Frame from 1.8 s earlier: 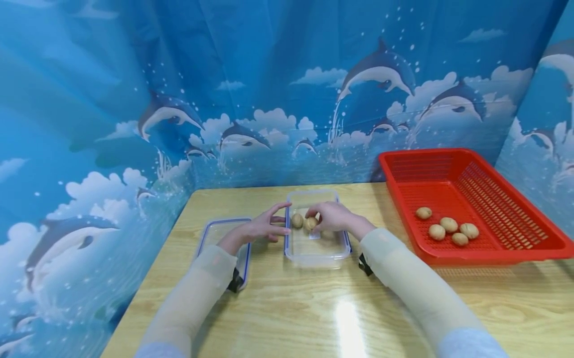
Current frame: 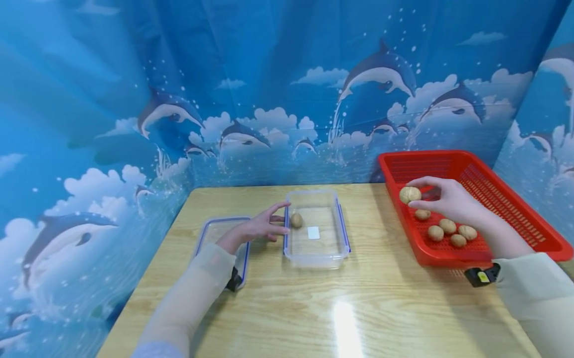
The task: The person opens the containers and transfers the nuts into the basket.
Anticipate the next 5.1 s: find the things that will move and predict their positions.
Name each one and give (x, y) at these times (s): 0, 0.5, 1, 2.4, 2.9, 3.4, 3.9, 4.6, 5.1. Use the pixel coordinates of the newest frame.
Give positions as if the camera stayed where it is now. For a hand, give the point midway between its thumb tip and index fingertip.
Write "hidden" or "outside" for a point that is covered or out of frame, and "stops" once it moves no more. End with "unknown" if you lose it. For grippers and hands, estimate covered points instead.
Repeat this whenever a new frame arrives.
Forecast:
large pale walnut: (410, 195) (446, 195) (453, 204) (456, 224) stops
right hand: (408, 196) (444, 195) (452, 205) (441, 204) (405, 194) (359, 201) (320, 208) (303, 213) (297, 218)

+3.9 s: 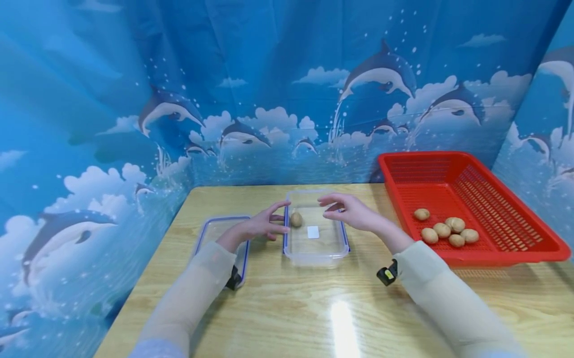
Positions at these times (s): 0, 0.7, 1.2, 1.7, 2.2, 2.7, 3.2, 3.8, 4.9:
small tan walnut: (296, 220) (296, 220) (296, 220) (297, 224) (298, 225) (305, 214) (328, 204) (399, 190) (425, 220)
right hand: (320, 208) (303, 213) (296, 217) (295, 225) (296, 227) (303, 217) (326, 205) (396, 192) (430, 215)

